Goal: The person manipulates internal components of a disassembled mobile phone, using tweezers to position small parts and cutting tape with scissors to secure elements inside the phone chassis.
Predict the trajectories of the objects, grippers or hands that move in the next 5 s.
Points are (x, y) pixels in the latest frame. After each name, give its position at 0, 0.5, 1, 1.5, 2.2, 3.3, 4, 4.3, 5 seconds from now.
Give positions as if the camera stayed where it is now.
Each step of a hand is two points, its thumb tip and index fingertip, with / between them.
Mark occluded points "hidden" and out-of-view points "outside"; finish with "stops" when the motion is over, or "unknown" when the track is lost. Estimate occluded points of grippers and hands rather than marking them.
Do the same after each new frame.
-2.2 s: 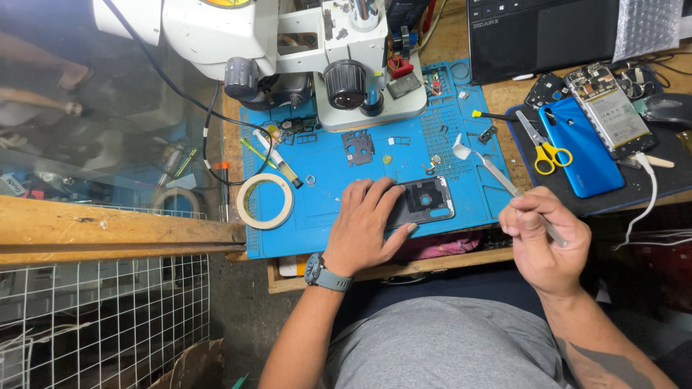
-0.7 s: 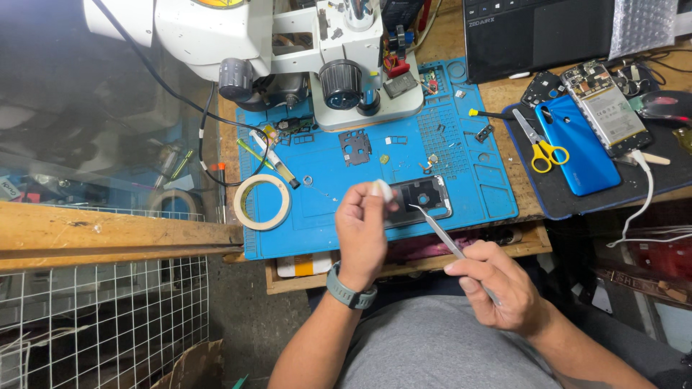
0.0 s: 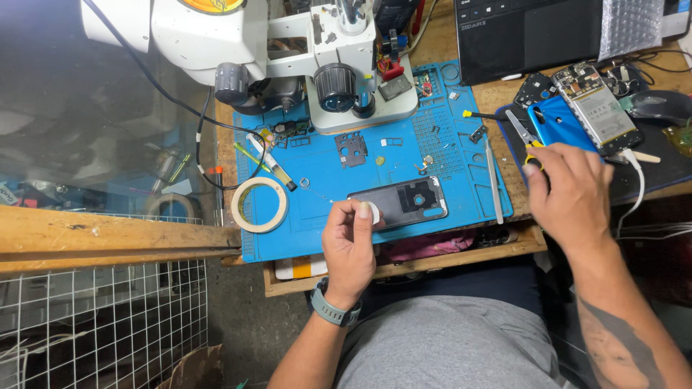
yellow-handled scissors: (531, 144) (527, 148) (541, 148) (530, 156) (495, 194) (376, 250) (339, 247) (335, 250) (327, 251)
small piece of white tape: (371, 212) (380, 210) (382, 210) (384, 210) (386, 207) (379, 180) (337, 178) (334, 179) (327, 182)
gray-blue smartphone: hidden hidden hidden hidden hidden hidden hidden (664, 97) (558, 84)
left hand: (365, 208)/(370, 211) (381, 217)/(374, 210) (383, 218)/(374, 210) (386, 218)/(376, 209) (385, 216)/(377, 205) (355, 217)/(373, 188) (316, 212)/(333, 184) (313, 214)/(329, 185) (308, 218)/(321, 188)
right hand: (527, 170)/(532, 159) (542, 163)/(541, 156) (558, 166)/(558, 151) (531, 180)/(537, 155) (486, 219)/(491, 195) (567, 234)/(569, 180) (666, 128)/(677, 115) (625, 117)/(638, 104) (547, 109)/(545, 98)

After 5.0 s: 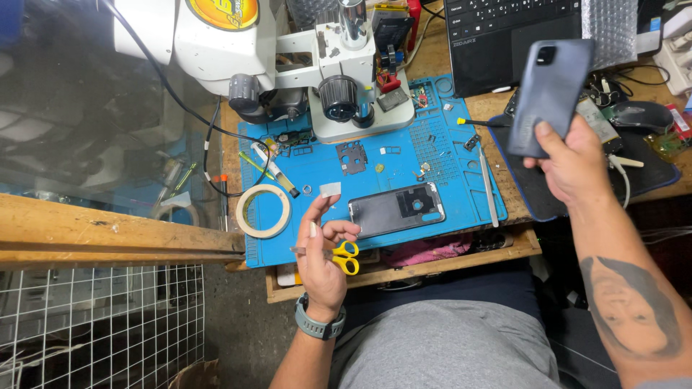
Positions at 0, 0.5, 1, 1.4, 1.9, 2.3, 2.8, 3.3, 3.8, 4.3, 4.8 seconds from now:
yellow-handled scissors: (333, 255) (334, 253) (336, 251) (338, 250) (391, 260) (400, 259) (554, 183) (430, 246) (421, 245) (440, 229) (543, 156)
small piece of white tape: (331, 189) (333, 186) (335, 185) (337, 184) (404, 196) (414, 197) (382, 199) (391, 203) (395, 209) (382, 207) (364, 211)
left hand: (313, 224)/(325, 195) (314, 223)/(328, 194) (316, 218)/(331, 191) (316, 218)/(332, 191) (381, 229)/(397, 200) (398, 235)/(404, 200) (379, 217)/(375, 200) (389, 216)/(386, 205) (397, 221)/(389, 210) (383, 218)/(376, 209) (357, 212)/(357, 211)
right hand: (540, 121)/(538, 110) (683, 150)/(670, 137) (670, 174)/(667, 164) (634, 194)/(639, 186) (413, 267)/(407, 250) (411, 276)/(404, 246) (555, 185)/(548, 182) (448, 273)/(433, 242) (437, 269)/(421, 240) (455, 253)/(440, 227) (553, 170)/(550, 161)

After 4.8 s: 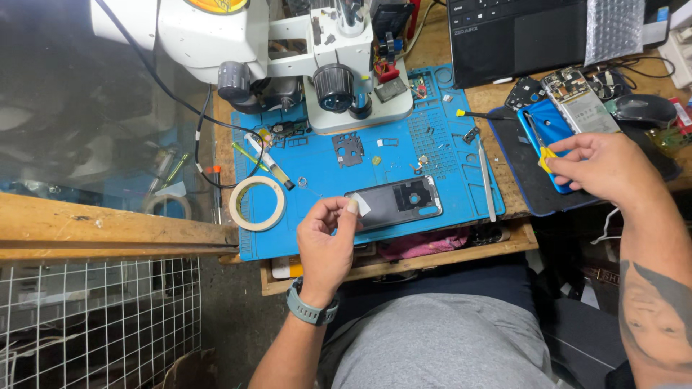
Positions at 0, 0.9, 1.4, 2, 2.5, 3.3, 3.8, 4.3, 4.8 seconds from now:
yellow-handled scissors: (543, 149) (428, 241) (419, 238) (416, 238) (417, 239) (419, 235) (418, 233) (487, 175) (519, 169)
small piece of white tape: (360, 204) (396, 206) (396, 209) (397, 212) (397, 212) (398, 210) (396, 209) (383, 213) (377, 204)
white tape offcut: hidden hidden hidden hidden hidden hidden hidden (478, 141) (511, 142)
left hand: (352, 206)/(353, 205) (393, 213)/(389, 207) (395, 221)/(389, 209) (397, 224)/(391, 213) (396, 224)/(392, 213) (399, 222)/(394, 211) (397, 222)/(393, 210) (383, 225)/(378, 210) (371, 234)/(370, 204)
right hand: (552, 163)/(550, 154) (446, 276)/(426, 242) (432, 266)/(415, 234) (430, 263)/(414, 236) (434, 263)/(415, 234) (436, 257)/(419, 233) (435, 253)/(419, 231) (489, 196)/(493, 172) (507, 177)/(514, 168)

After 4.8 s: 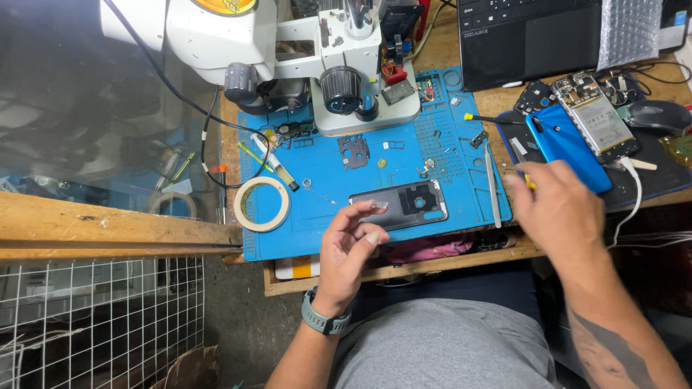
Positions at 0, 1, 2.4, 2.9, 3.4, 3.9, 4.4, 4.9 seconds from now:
metal tweezers: (492, 186) (466, 223) (456, 225) (457, 225) (457, 225) (449, 235) (470, 242) (504, 210)
small piece of white tape: (379, 205) (408, 216) (406, 214) (407, 214) (407, 213) (403, 217) (414, 199) (459, 157)
white tape offcut: (517, 146) (503, 149) stops
left hand: (374, 236)/(373, 205) (393, 251)/(397, 218) (393, 253)/(397, 215) (392, 252)/(396, 215) (393, 252)/(397, 215) (389, 251)/(393, 215) (376, 239)/(376, 204) (399, 231)/(389, 183)
right hand: (512, 181)/(519, 171) (475, 227)/(474, 215) (459, 232)/(458, 215) (459, 233)/(459, 214) (457, 233)/(458, 214) (458, 241)/(450, 227) (487, 246)/(459, 236) (492, 221)/(486, 198)

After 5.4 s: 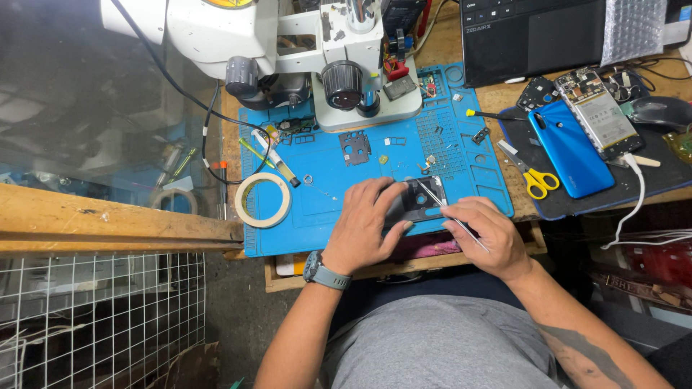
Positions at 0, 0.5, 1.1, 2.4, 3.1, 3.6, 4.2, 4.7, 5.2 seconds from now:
metal tweezers: (452, 217) (455, 212) (455, 211) (456, 207) (460, 204) (459, 197) (441, 185) (453, 184) (455, 183)
left hand: (407, 225)/(403, 185) (408, 224)/(409, 189) (408, 224)/(405, 186) (407, 225)/(399, 187) (407, 224)/(398, 187) (406, 225)/(397, 187) (406, 223)/(389, 192) (406, 224)/(390, 177) (406, 224)/(393, 177)
right hand: (447, 224)/(448, 211) (449, 219)/(448, 206) (447, 216)/(445, 202) (447, 213)/(444, 199) (453, 207)/(449, 194) (459, 202)/(448, 190) (426, 224)/(401, 186) (433, 222)/(412, 185) (434, 222)/(415, 182)

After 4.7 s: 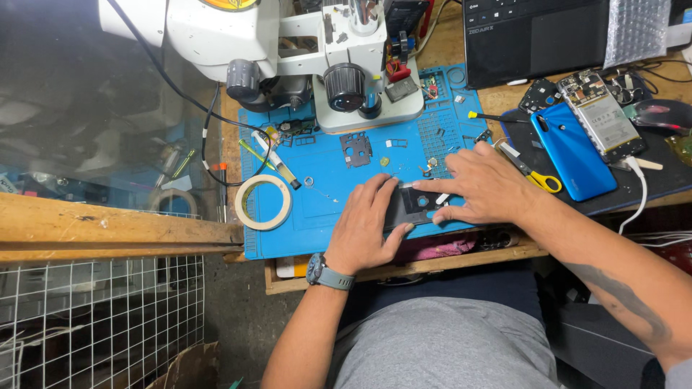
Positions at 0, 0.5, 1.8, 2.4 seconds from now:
metal tweezers: (455, 187) (458, 186) (521, 171) (521, 171)
dark phone back cover: (403, 206) (403, 206) (403, 201) (412, 190)
left hand: (408, 227)/(392, 180) (408, 226)/(395, 179) (405, 228)/(382, 175) (403, 210)/(390, 174)
right hand: (435, 224)/(414, 187) (436, 225)/(417, 185) (486, 196)/(491, 177) (422, 233)/(422, 197)

